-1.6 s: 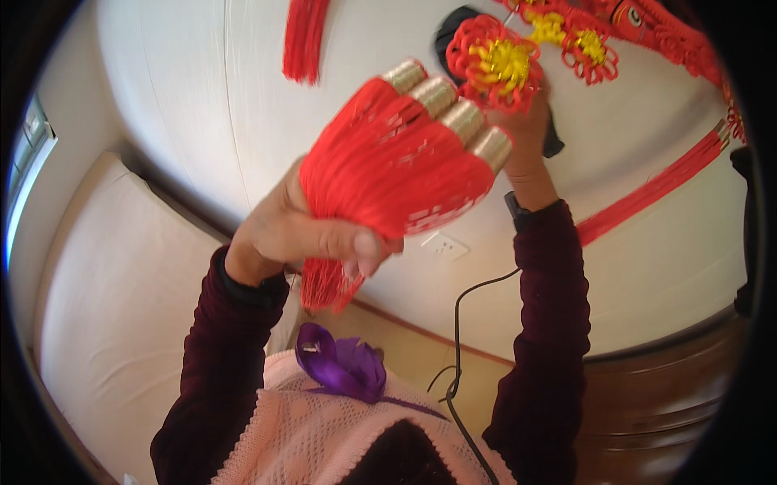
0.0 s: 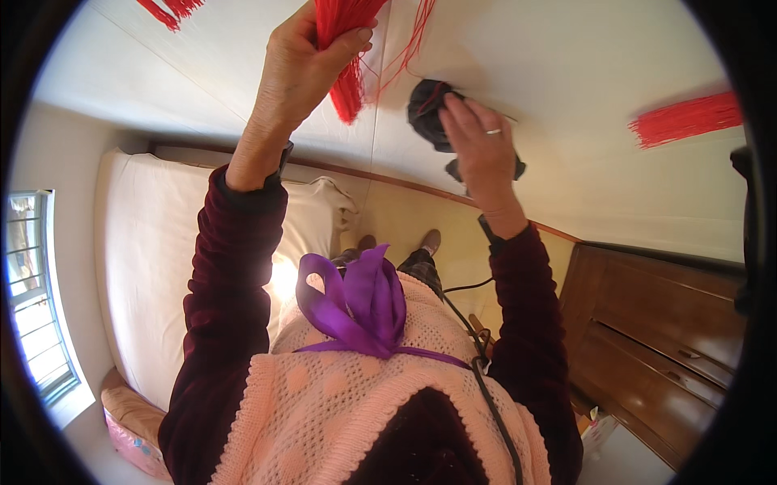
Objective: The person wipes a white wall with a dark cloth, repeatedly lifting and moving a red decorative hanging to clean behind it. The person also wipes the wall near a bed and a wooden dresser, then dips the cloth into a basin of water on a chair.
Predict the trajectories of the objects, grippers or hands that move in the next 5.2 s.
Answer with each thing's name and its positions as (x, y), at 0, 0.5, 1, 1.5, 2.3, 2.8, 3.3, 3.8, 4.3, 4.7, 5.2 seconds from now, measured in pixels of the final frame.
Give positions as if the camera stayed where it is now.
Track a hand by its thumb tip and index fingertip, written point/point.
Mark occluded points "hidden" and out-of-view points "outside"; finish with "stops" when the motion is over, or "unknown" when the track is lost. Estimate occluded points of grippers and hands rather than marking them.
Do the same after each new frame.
dark cloth: (432, 112) (542, 163) (450, 213) (505, 201) (538, 151) (660, 150) hidden hidden hidden hidden hidden
red decorative hanging with tassels: (347, 30) (374, 34) (403, 49) (432, 62) hidden hidden hidden hidden hidden hidden hidden
left hand: (365, 32)/(365, 13) (359, 42)/(359, 28) (353, 40)/(340, 19) (420, 102)/(446, 88) (384, 104)/(395, 85) (388, 109)/(398, 91) (399, 99)/(406, 84) (418, 102)/(427, 84) (480, 82)/(482, 76) outside (687, 104)/(699, 55)
right hand: (454, 138)/(445, 117) (559, 181)/(559, 151) (474, 222)/(466, 202) (518, 218)/(522, 191) (541, 164)/(548, 149) (656, 165)/(683, 158) unknown

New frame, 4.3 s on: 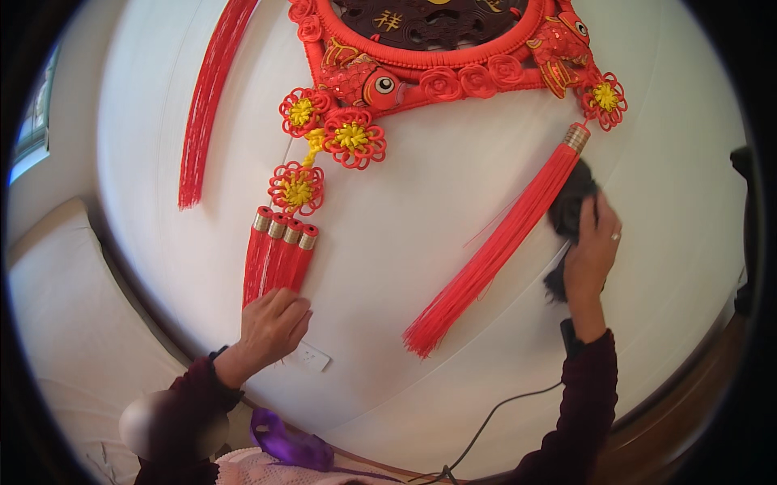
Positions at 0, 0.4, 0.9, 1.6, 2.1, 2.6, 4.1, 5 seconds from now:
dark cloth: (568, 212) (610, 211) (562, 220) (537, 239) (572, 218) (593, 109) (421, 146) (344, 178)
red decorative hanging with tassels: (370, 79) (370, 79) (370, 79) (401, 54) (424, 50) (445, 52) (390, 158) (335, 175)
left hand: (308, 313)/(307, 308) (339, 255)/(345, 231) (438, 287)/(437, 249) (489, 218)/(478, 211) (476, 164)/(481, 166) (500, 163)/(504, 161) (392, 185)/(409, 197) (250, 240)/(291, 207)
right hand: (588, 227)/(587, 196) (626, 235)/(629, 203) (585, 237)/(587, 208) (558, 253)/(560, 231) (588, 235)/(596, 209) (609, 108)/(613, 82) (376, 136)/(373, 125) (293, 156)/(285, 134)

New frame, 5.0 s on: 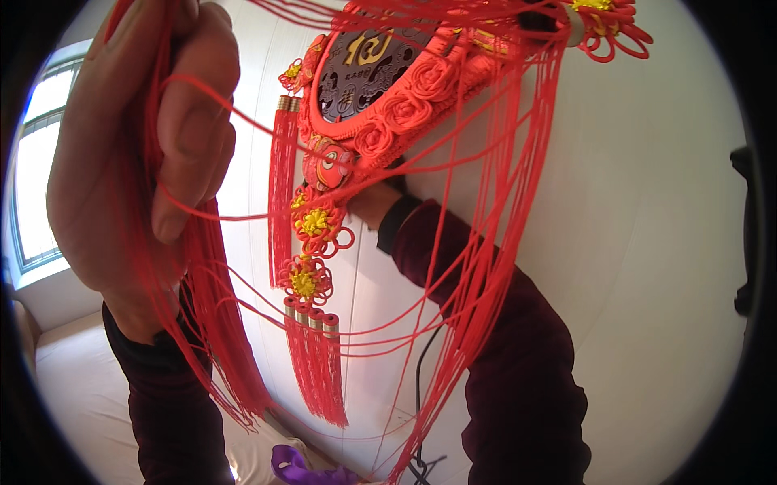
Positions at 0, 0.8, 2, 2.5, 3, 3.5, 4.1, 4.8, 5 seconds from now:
dark cloth: (396, 177) outside (418, 57) (336, 407) (446, 395) (433, 459) (288, 357) (337, 387) (475, 436)
red decorative hanging with tassels: (358, 121) hidden outside (241, 32) (129, 135) stops
left hand: (119, 57)/(198, 7) outside (288, 46)/(290, 47) (191, 194)/(199, 192) (208, 275)/(216, 278) (214, 356)/(217, 360) (202, 389)/(210, 389) (213, 414)/(219, 413) (206, 413)/(210, 415)
right hand: (322, 155)/(305, 125) outside (444, 51)/(424, 38) (380, 410)/(361, 378) (498, 405)/(487, 370) (482, 474)/(465, 456) (337, 391)/(317, 361) (392, 407)/(377, 390) (514, 437)/(500, 426)

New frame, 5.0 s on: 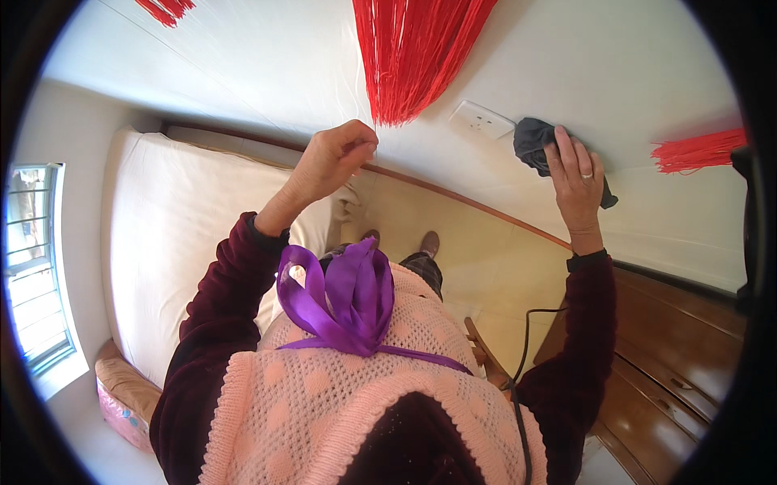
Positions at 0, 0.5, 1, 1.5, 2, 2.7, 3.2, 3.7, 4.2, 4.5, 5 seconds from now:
dark cloth: (534, 145) (500, 128) (438, 104) (557, 183) (551, 179) (511, 130) (580, 151) (624, 166) (708, 203) (676, 211) hidden
left hand: (371, 152)/(371, 151) (378, 164)/(378, 162) (407, 149)/(408, 145) (430, 136)/(442, 125) (420, 131)/(436, 116) (408, 141)/(411, 125) (390, 137)/(399, 115) (391, 138)/(400, 119) (414, 133)/(425, 115) (420, 130)/(428, 111) (437, 131)/(440, 113)
right hand: (555, 155)/(549, 145) (522, 137)/(518, 128) (474, 122)/(466, 106) (572, 205)/(573, 180) (566, 199)/(569, 176) (528, 140)/(529, 125) (586, 155)/(602, 148) (607, 164)/(645, 180) (693, 199)/(715, 218) (678, 211)/(693, 224) unknown

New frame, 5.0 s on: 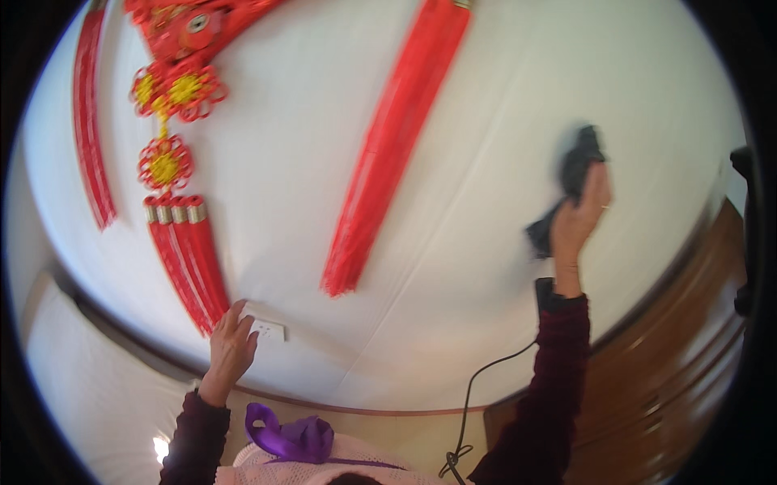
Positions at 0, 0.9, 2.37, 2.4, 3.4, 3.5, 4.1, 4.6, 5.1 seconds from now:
dark cloth: (575, 176) (352, 303) (290, 352) (285, 350) hidden hidden hidden (236, 324) (209, 333)
left hand: (253, 336)/(251, 321) (270, 375)/(265, 361) (254, 456)/(245, 453) (250, 457)/(241, 454) outside outside outside outside (148, 467)/(142, 463)
right hand: (577, 197)/(593, 161) (366, 294)/(357, 289) (300, 349)/(291, 345) (294, 347)/(285, 343) (190, 407)/(189, 408) (202, 443)/(201, 444) outside (230, 349)/(222, 345) (208, 327)/(210, 326)

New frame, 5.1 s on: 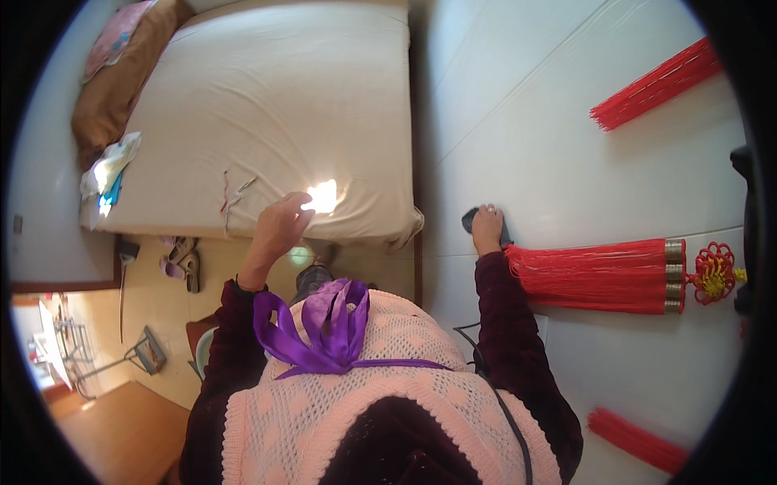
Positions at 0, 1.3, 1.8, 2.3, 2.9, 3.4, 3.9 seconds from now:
dark cloth: (472, 221) (599, 38) hidden (575, 50) (658, 84) (689, 150) (514, 178)
left hand: (310, 211)/(309, 202) (350, 140)/(352, 136) (367, 136)/(366, 132) (361, 147)/(362, 144) (345, 149)/(347, 146) (344, 154)/(346, 152) (318, 155)/(320, 153)
right hand: (479, 219)/(479, 219) (625, 53)/(611, 23) unknown

